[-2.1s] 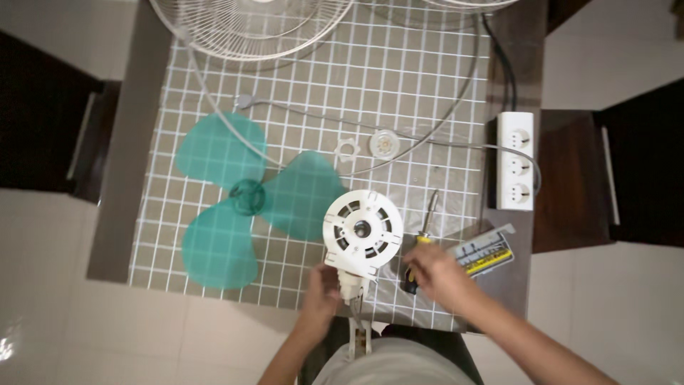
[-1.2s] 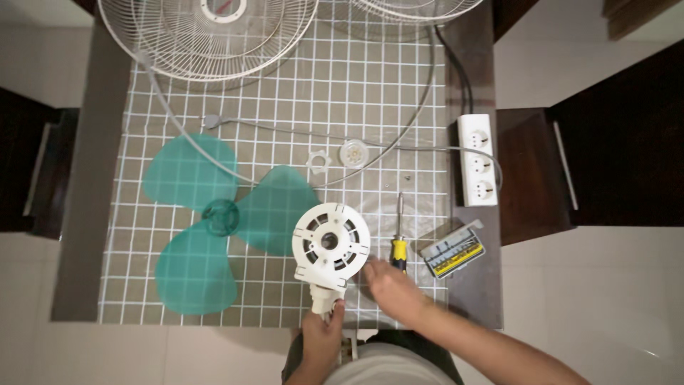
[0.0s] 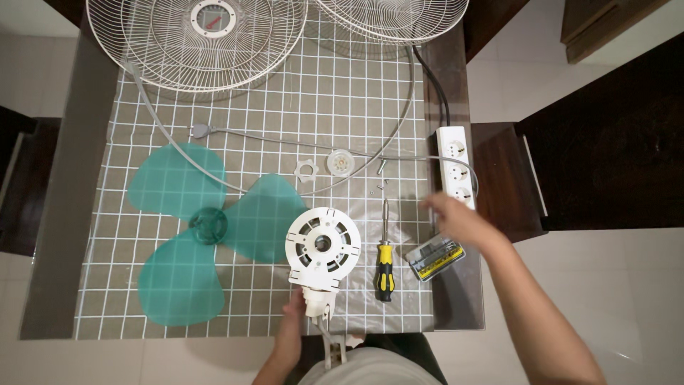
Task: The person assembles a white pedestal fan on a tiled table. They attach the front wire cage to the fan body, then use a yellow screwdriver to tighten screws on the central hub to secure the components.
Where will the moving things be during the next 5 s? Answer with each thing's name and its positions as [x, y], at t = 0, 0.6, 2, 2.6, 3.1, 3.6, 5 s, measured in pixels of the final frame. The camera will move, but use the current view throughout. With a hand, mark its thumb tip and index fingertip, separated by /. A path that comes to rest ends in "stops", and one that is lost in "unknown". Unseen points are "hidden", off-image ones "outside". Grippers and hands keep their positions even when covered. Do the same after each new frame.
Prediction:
white fan motor housing: [323, 245] [326, 243] [328, 229] [337, 241] [328, 247] stops
yellow and black screwdriver: [385, 257] [385, 257] [385, 257] [385, 257] [385, 257] [386, 244] [399, 255]
left hand: [288, 306]/[303, 286] [297, 271]/[336, 276] [289, 238]/[296, 215] [317, 268]/[290, 235] [315, 274]/[286, 226] [316, 274]/[292, 227] [310, 277]/[312, 210]
right hand: [437, 219]/[422, 205] [471, 248]/[458, 236] [352, 228]/[353, 207] [358, 233]/[354, 207] [365, 235]/[362, 212] [387, 251]/[397, 229] [401, 285]/[406, 246]

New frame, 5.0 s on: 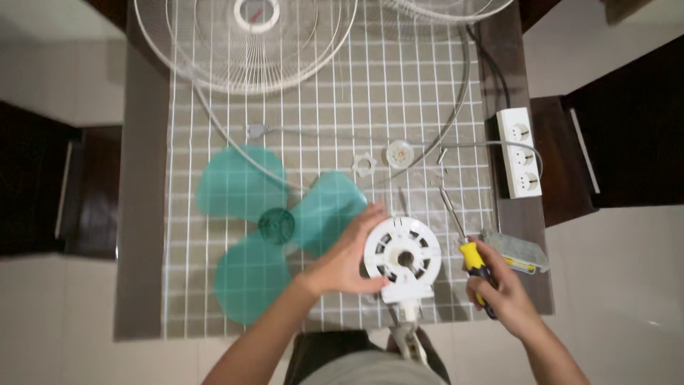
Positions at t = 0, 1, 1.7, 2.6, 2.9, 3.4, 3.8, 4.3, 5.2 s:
white fan motor housing: [402, 257] [397, 251] [395, 247] [398, 244] [398, 245] [399, 244] [399, 244] [397, 245] [392, 245]
yellow and black screwdriver: [471, 256] [477, 281] [464, 326] [439, 305] [428, 298] [421, 277] [433, 284] [429, 280] [472, 306]
left hand: [384, 284]/[382, 217] [376, 284]/[394, 213] [373, 280]/[394, 210] [379, 281]/[391, 205] [378, 282]/[391, 206] [376, 281]/[392, 205] [382, 280]/[389, 201] [392, 266]/[394, 261] [395, 268]/[400, 260]
right hand: [471, 285]/[470, 243] [476, 306]/[484, 272] [486, 371]/[492, 340] [447, 342]/[450, 310] [430, 324]/[449, 292] [442, 309]/[457, 278] [460, 307]/[482, 283] [465, 319]/[473, 285] [526, 363]/[552, 362]

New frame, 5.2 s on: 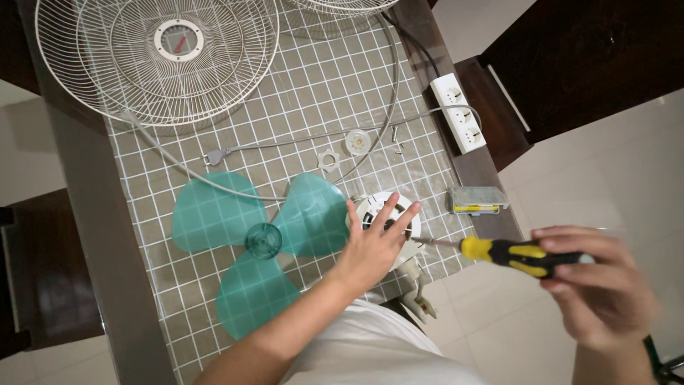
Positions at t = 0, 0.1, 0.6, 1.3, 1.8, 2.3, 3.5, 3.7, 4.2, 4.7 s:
yellow and black screwdriver: [480, 249] [490, 246] [469, 252] [468, 243] [465, 236] [449, 238] [428, 247] stops
left hand: [397, 244]/[399, 236] [396, 245]/[399, 236] [396, 250]/[392, 246] [399, 265]/[394, 254] [337, 225]/[384, 220] [349, 227]/[380, 225] [396, 250]/[397, 238] stops
right hand: [538, 276]/[558, 266] [544, 273]/[564, 265] [515, 271]/[532, 265] [528, 267]/[546, 255] [536, 248]/[556, 242] [509, 258]/[523, 246] [487, 268]/[490, 252] [497, 272]/[495, 253] [498, 266]/[496, 250] [494, 265]/[493, 243]

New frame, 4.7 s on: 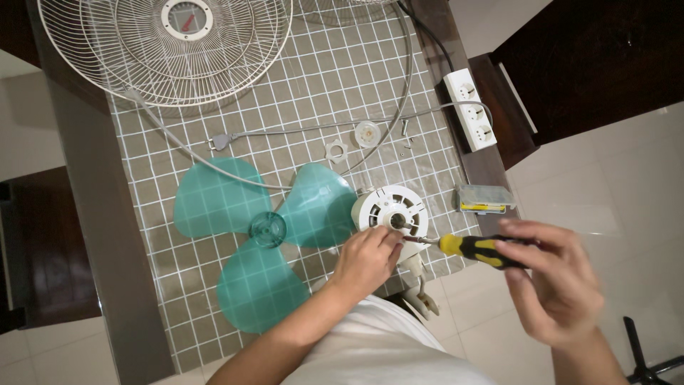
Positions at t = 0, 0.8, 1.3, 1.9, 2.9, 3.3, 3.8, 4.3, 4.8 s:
yellow and black screwdriver: [454, 245] [512, 236] [451, 221] [424, 194] stops
small metal screw: [403, 237] [402, 231] [407, 232] [412, 233] [413, 228] [415, 229] [417, 230] [441, 228] [417, 153]
left hand: [400, 246]/[399, 237] [394, 249]/[400, 240] [393, 251]/[399, 241] [404, 255]/[399, 238] [400, 264]/[372, 207] [402, 263]/[375, 206] [403, 264]/[378, 206] [401, 264]/[379, 206] [388, 273]/[375, 202]
right hand: [504, 265]/[505, 243] [597, 244]/[611, 231] [437, 182]/[440, 172] [428, 234]/[425, 228] [406, 239]/[414, 231] [409, 238]/[416, 231] [412, 240]/[418, 237] [447, 222]/[455, 220] [425, 154]/[424, 153]

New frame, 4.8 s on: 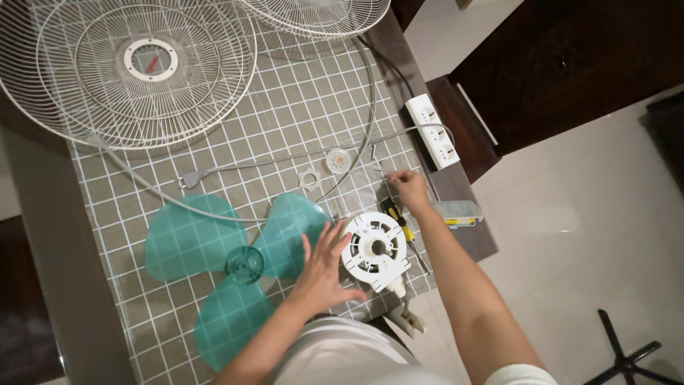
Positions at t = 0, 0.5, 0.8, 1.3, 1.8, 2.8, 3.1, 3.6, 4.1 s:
small metal screw: [386, 179] [373, 185] stops
right hand: [393, 179]/[392, 177] [370, 230]/[380, 226] [357, 235]/[373, 228] [365, 230]/[367, 228] [368, 235]/[363, 229] [365, 237]/[359, 232] stops

